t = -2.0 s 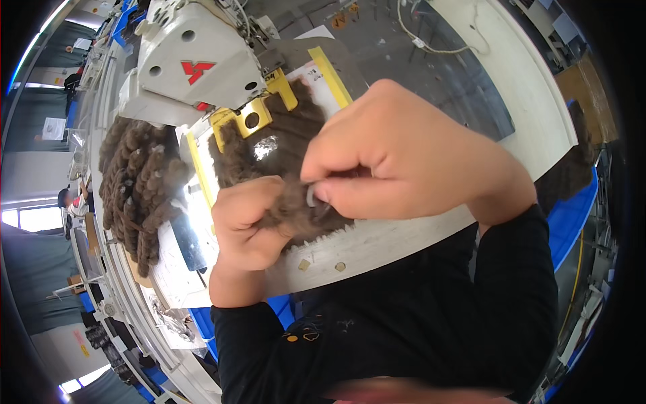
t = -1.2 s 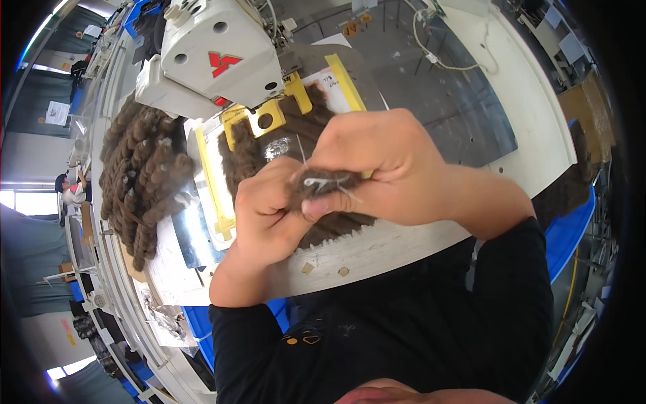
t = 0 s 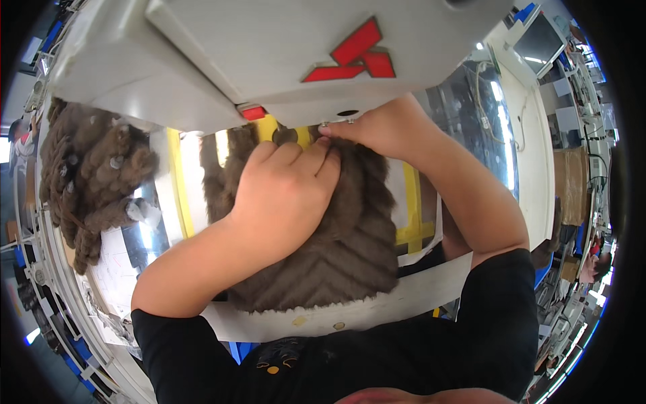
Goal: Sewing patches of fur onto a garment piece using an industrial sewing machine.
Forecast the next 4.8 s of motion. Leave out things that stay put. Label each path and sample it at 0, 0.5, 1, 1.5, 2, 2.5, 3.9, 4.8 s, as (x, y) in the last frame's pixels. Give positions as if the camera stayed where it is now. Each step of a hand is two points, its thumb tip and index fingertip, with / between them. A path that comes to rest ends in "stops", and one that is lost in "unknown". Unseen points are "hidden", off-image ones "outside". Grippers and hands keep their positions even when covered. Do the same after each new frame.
brown fur panel with silver logo: (318, 237) (318, 237) (318, 237) (318, 237) (318, 237) (318, 237) (318, 237) (322, 256)
brown fur handle strip: (345, 192) (343, 190) (344, 194) (345, 193) (346, 192) (348, 195) (361, 192) (370, 164)
left hand: (310, 183)/(329, 155) (311, 164)/(322, 142) (312, 162)/(318, 149) (311, 161)/(317, 150) (310, 164)/(321, 148) (308, 164)/(317, 148) (321, 185)/(341, 150) (326, 188)/(336, 144)
right hand: (329, 126)/(334, 102) (334, 117)/(344, 101) (344, 111)/(345, 99) (345, 107)/(344, 98) (373, 144)/(344, 137) (369, 139)/(345, 133) (374, 125)/(344, 125) (377, 112)/(360, 107)

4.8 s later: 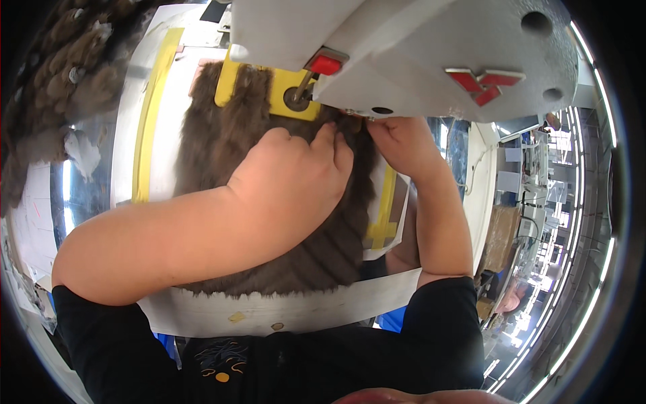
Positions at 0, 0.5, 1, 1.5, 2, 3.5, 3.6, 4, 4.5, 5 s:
brown fur panel with silver logo: (293, 247) (297, 235) (295, 233) (301, 223) (303, 233) (282, 232) (284, 230) (315, 219) (339, 237) (338, 286)
brown fur handle strip: (353, 167) (349, 162) (335, 167) (311, 178) (305, 187) (274, 176) (276, 174) (297, 158) (329, 170) (326, 230)
left hand: (307, 177)/(330, 137) (303, 162)/(325, 123) (286, 156)/(308, 122) (282, 145)/(299, 122) (282, 157)/(300, 134) (246, 191)/(257, 157) (256, 200)/(246, 176) (264, 212)/(256, 208) (293, 215)/(282, 216) (300, 281)/(286, 266)
right hand: (371, 121)/(357, 111) (367, 110)/(360, 96) (365, 114)/(354, 102) (350, 140)/(326, 124) (345, 145)/(324, 130) (304, 128)/(294, 125) (305, 129)/(295, 124) (341, 130)/(335, 125) (359, 163)/(362, 129) (356, 228)/(356, 218)

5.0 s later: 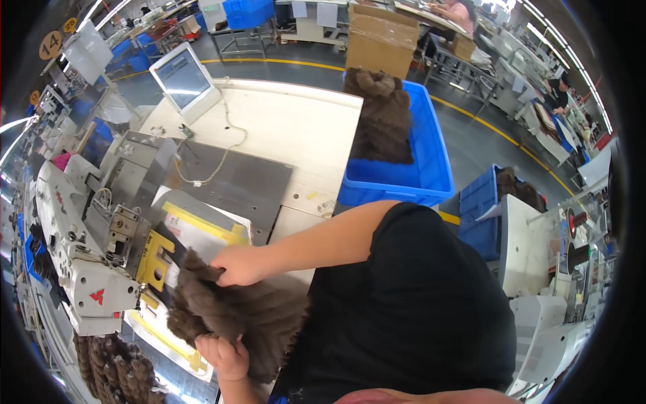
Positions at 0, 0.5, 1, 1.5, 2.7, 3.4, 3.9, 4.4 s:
brown fur panel with silver logo: (247, 313) (299, 155) (389, 110) (418, 106) hidden hidden hidden hidden
brown fur handle strip: (207, 308) (270, 151) hidden hidden hidden hidden hidden hidden
left hand: (240, 332)/(225, 336) (243, 328)/(218, 316) (247, 320)/(224, 309) (257, 316)/(235, 305) outside outside outside outside
right hand: (219, 284)/(221, 277) (295, 108)/(279, 97) (394, 71)/(401, 69) (386, 87)/(384, 78) unknown

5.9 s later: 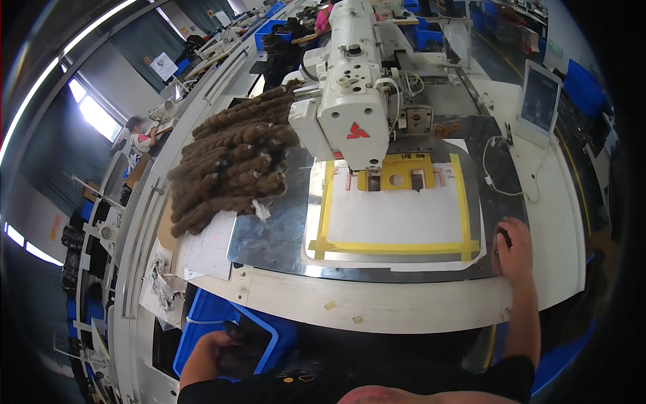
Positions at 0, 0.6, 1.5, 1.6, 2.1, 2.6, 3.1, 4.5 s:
brown fur panel with silver logo and black straps: (240, 353) (232, 232) (381, 257) (389, 256) (424, 248) (401, 302) (398, 285) (397, 266)
left hand: (236, 341)/(234, 332) (202, 244)/(190, 205) (313, 245)/(291, 186) (318, 249)/(294, 189) (289, 287)/(287, 274) (315, 289)/(315, 260) (351, 240)/(366, 223) (344, 158)/(340, 158)
right hand: (503, 238)/(503, 227) (438, 250)/(438, 214) (431, 234)/(434, 190) (440, 232)/(450, 193) (474, 231)/(482, 216) (468, 296)/(476, 280) (436, 241)/(436, 225) (437, 165)/(448, 175)

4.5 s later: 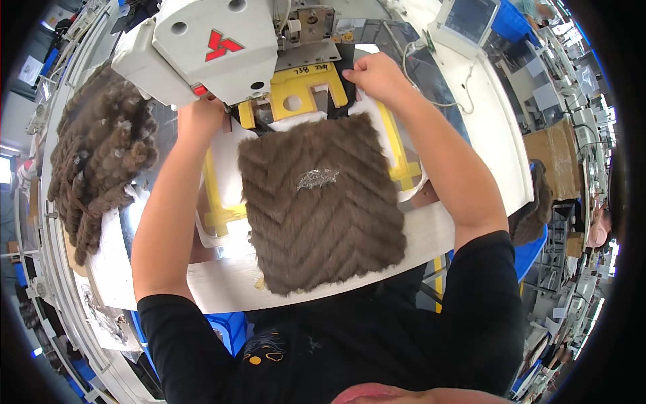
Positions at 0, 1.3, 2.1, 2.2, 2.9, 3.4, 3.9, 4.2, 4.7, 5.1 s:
brown fur panel with silver logo and black straps: (321, 204) (330, 223) (329, 222) (329, 219) (326, 220) (328, 222) (317, 214) (318, 209) (324, 214) (323, 215)
left hand: (222, 90)/(217, 91) (264, 186)/(267, 162) (216, 127)/(221, 103) (216, 122)/(227, 98) (213, 109)/(211, 115) (219, 99)/(218, 90) (205, 86)/(206, 75) (221, 170)/(214, 160) (270, 191)/(247, 159) (257, 174)/(237, 167)
right hand: (346, 77)/(361, 87) (370, 152)/(376, 142) (381, 139)/(381, 118) (384, 148)/(383, 125) (376, 147)/(377, 132) (377, 147)/(377, 134) (373, 149)/(377, 128) (374, 158)/(374, 131) (360, 72)/(357, 65) (355, 65)/(355, 63)

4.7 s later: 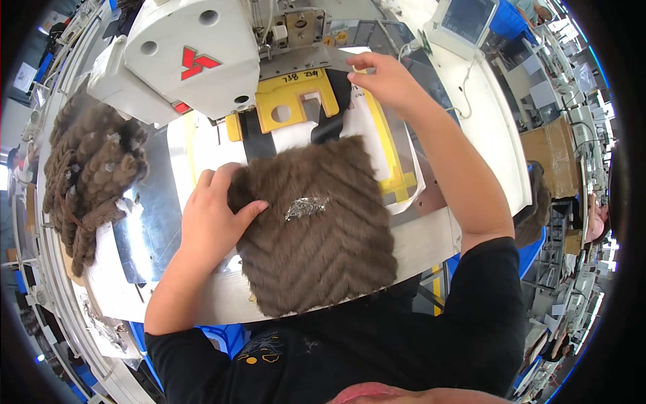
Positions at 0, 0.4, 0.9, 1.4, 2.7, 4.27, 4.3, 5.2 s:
brown fur panel with silver logo and black straps: (315, 227) (314, 227) (311, 221) (315, 221) (309, 199) (303, 181) (300, 181) (301, 187)
left hand: (258, 206)/(233, 173) (244, 188)/(224, 181) (249, 196)/(241, 187) (250, 193)/(246, 179) (234, 175)/(227, 157) (225, 159)/(224, 142) (227, 157)/(226, 142) (226, 154)/(226, 135)
right hand: (349, 76)/(347, 69) (344, 68)/(345, 66) (373, 117)/(373, 104) (372, 186)/(372, 171) (352, 144)/(350, 125) (350, 126)/(345, 106) (352, 124)/(346, 104) (355, 122)/(349, 103)

